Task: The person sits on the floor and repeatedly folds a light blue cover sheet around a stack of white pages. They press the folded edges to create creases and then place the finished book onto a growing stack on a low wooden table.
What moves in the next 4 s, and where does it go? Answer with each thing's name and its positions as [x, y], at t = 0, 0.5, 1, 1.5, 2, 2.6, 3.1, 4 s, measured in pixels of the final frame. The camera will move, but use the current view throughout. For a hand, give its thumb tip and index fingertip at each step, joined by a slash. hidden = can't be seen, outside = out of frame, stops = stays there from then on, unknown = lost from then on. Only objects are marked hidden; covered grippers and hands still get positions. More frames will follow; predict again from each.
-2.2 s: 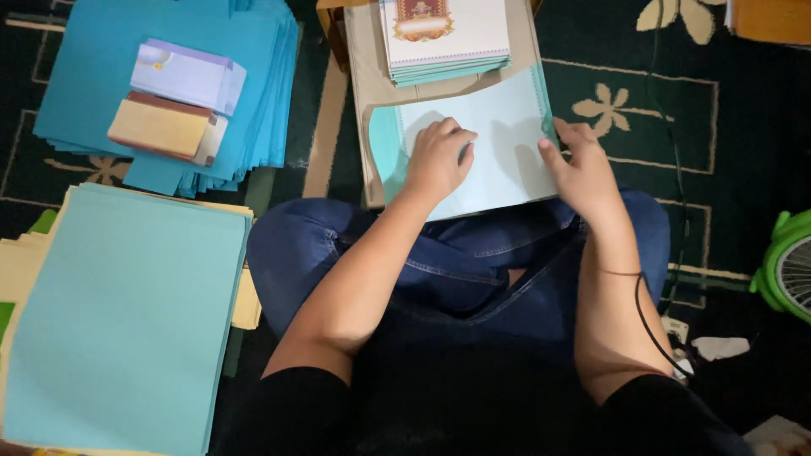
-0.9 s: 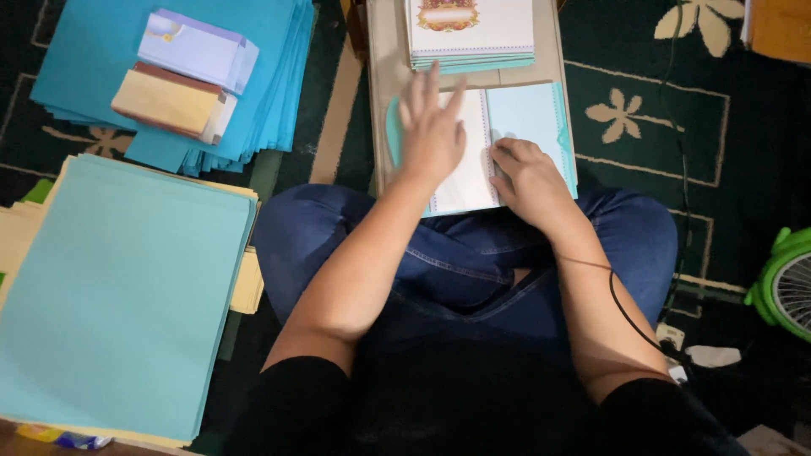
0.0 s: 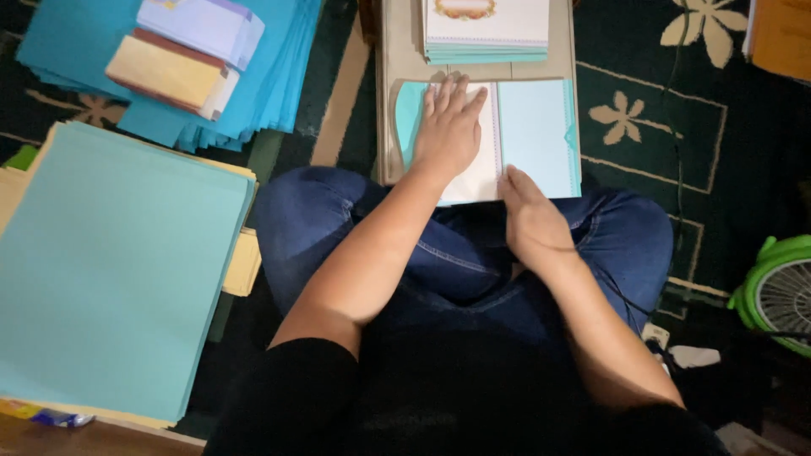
light blue and white folding card: [466, 143] [464, 144] [495, 152] [495, 104] [470, 148] [466, 151] [463, 151] [471, 153]
left hand: [477, 118]/[484, 89] [474, 122]/[480, 92] [488, 117]/[503, 102] [453, 108]/[450, 78] [461, 127]/[471, 105] [473, 132]/[472, 110] [459, 120]/[467, 120] [476, 133]/[492, 142]
right hand: [516, 208]/[501, 175] [507, 169]/[503, 152] [542, 123]/[547, 114] [529, 140]/[541, 111] [508, 169]/[507, 141] [494, 141]/[480, 106] [500, 192]/[493, 155] [542, 153]/[540, 137]

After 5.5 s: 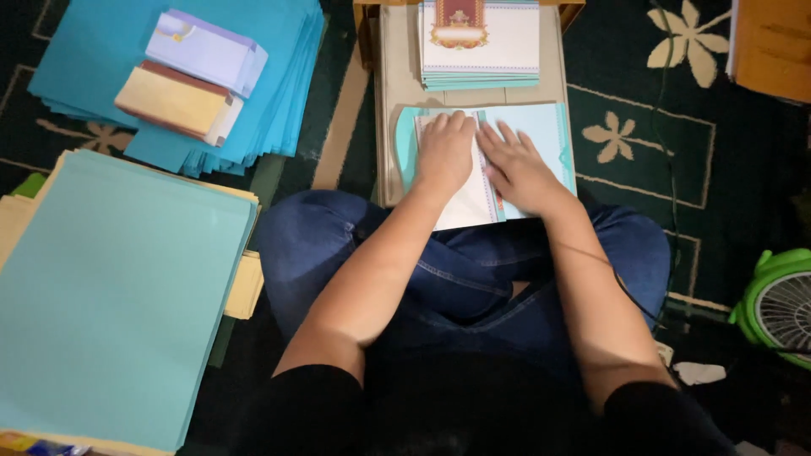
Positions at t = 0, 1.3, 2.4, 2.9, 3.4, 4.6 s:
light blue and white folding card: [461, 171] [478, 39] [494, 37] stops
light blue and white folding card: hidden [479, 158] [498, 153] [467, 164] [475, 157] [472, 164]
left hand: [467, 138]/[470, 135] [476, 145]/[487, 125] [487, 135]/[491, 127] [435, 115]/[442, 87] [436, 126]/[436, 121] [460, 156]/[429, 97]
right hand: [487, 170]/[477, 135] [527, 36]/outside [563, 171]/[507, 166] [501, 207]/[497, 171] [499, 188]/[506, 164] [502, 207]/[511, 171]

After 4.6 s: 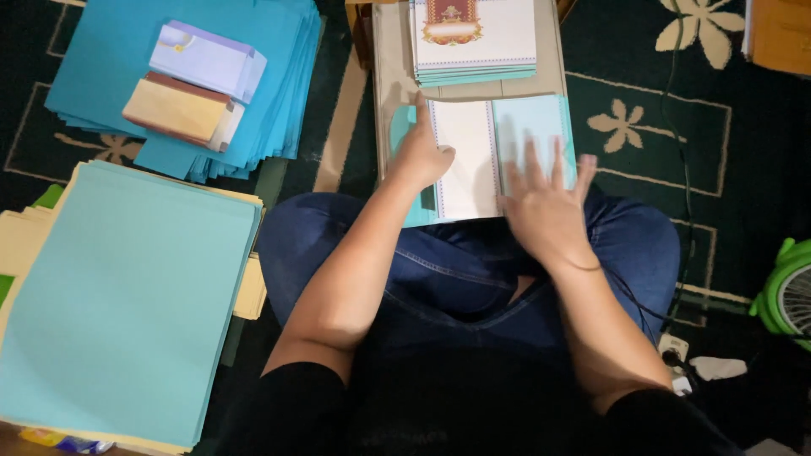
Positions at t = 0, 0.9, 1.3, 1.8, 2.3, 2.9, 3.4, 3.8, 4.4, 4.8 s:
light blue and white folding card: [464, 160] [457, 161] [461, 162] [480, 177] [485, 96] [453, 160] [459, 161] [459, 162] [470, 158] [460, 160]
left hand: [451, 152]/[418, 94] [462, 136]/[458, 115] [454, 139]/[457, 114] [482, 146]/[485, 134] [444, 106]/[442, 93] [464, 147]/[470, 123] [470, 150]/[473, 119] [461, 145]/[464, 121] [466, 149]/[494, 146] [474, 134]/[479, 138]
right hand: [497, 202]/[504, 165] [473, 175]/[487, 139] [482, 177]/[503, 147] [520, 141]/[515, 137] [513, 136]/[538, 108] [480, 182]/[491, 163] [493, 137]/[480, 104] [492, 199]/[489, 159] [534, 153]/[525, 145] [506, 168]/[486, 178]

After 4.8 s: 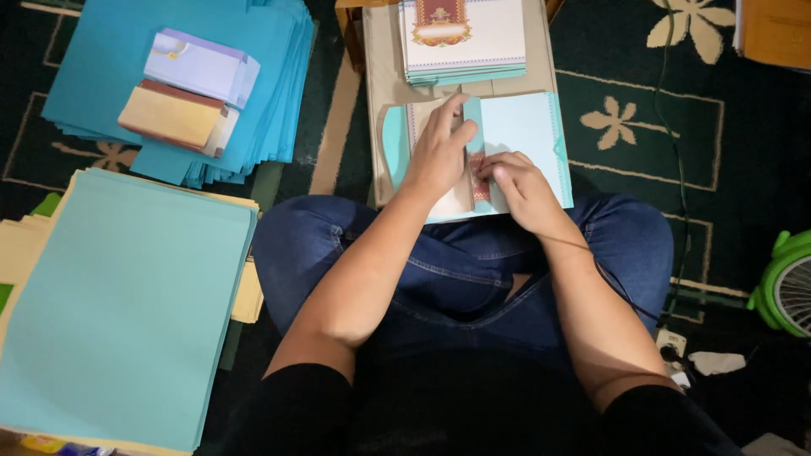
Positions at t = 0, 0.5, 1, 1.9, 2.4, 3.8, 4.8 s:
light blue and white folding card: [450, 158] [450, 161] [448, 160] [454, 147] [488, 91] [461, 35] [461, 35]
light blue and white folding card: hidden hidden hidden [488, 179] [488, 179] [478, 146] [454, 160]
left hand: [465, 132]/[469, 136] [467, 139]/[466, 125] [455, 138]/[462, 125] [480, 169]/[491, 168] [415, 91]/[400, 61] [476, 142]/[479, 124] [465, 144]/[461, 113]
right hand: [496, 165]/[477, 176] [481, 167]/[477, 154] [477, 183]/[475, 142] [526, 159]/[528, 124] [535, 97]/[544, 88] [544, 140]/[495, 148] [490, 168]/[477, 137]

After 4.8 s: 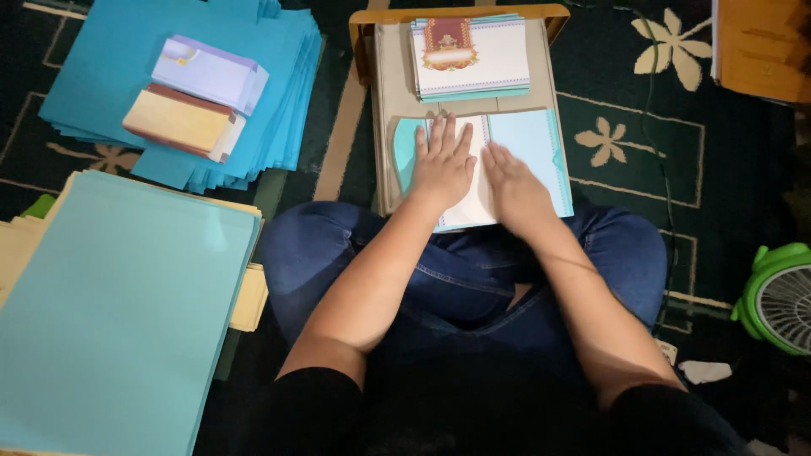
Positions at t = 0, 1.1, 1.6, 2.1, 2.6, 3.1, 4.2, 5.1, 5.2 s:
light blue and white folding card: [461, 172] [475, 192] [485, 144] [458, 176] stops
left hand: [474, 157]/[469, 128] [478, 160]/[504, 152] [457, 134]/[446, 114] [467, 156]/[476, 137] [464, 152]/[465, 143] [461, 151]/[463, 149] [483, 159]/[487, 169] [459, 150]/[459, 141] [458, 148]/[458, 140]
right hand: [496, 181]/[484, 151] [513, 195]/[514, 199] [511, 167]/[516, 147] [495, 186]/[483, 185] [483, 160]/[465, 132] [506, 213]/[486, 186] [531, 168]/[516, 162] [485, 154]/[468, 128] [486, 162]/[471, 134]

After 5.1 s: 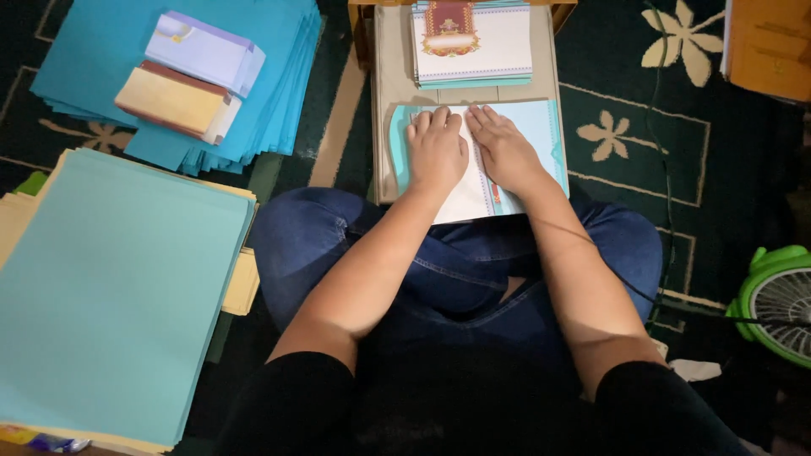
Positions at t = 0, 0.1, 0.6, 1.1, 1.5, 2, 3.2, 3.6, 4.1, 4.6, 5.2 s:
light blue and white folding card: [456, 165] [455, 165] [456, 160] [538, 115] [508, 74] [466, 36] stops
light blue and white folding card: hidden hidden hidden [480, 165] [480, 165] [480, 165] [480, 165] [480, 153] [483, 150] [486, 143] [492, 134]
left hand: [456, 139]/[456, 130] [454, 137]/[454, 129] [446, 215]/[459, 162] [477, 133]/[475, 122] [425, 107]/[429, 97] [424, 103]/[429, 99] [484, 160]/[491, 135] [494, 160]/[495, 134] [482, 151]/[492, 135] [479, 148]/[485, 138] [511, 109]/[498, 115]
right hand: [481, 144]/[465, 116] [482, 152]/[468, 122] [488, 172]/[496, 136] [529, 145]/[541, 105] [550, 106]/[553, 98] [520, 56]/[525, 42] [515, 156]/[549, 119] [556, 166]/[568, 154] [571, 141]/[569, 131] [565, 141]/[561, 127] [527, 165]/[510, 135]

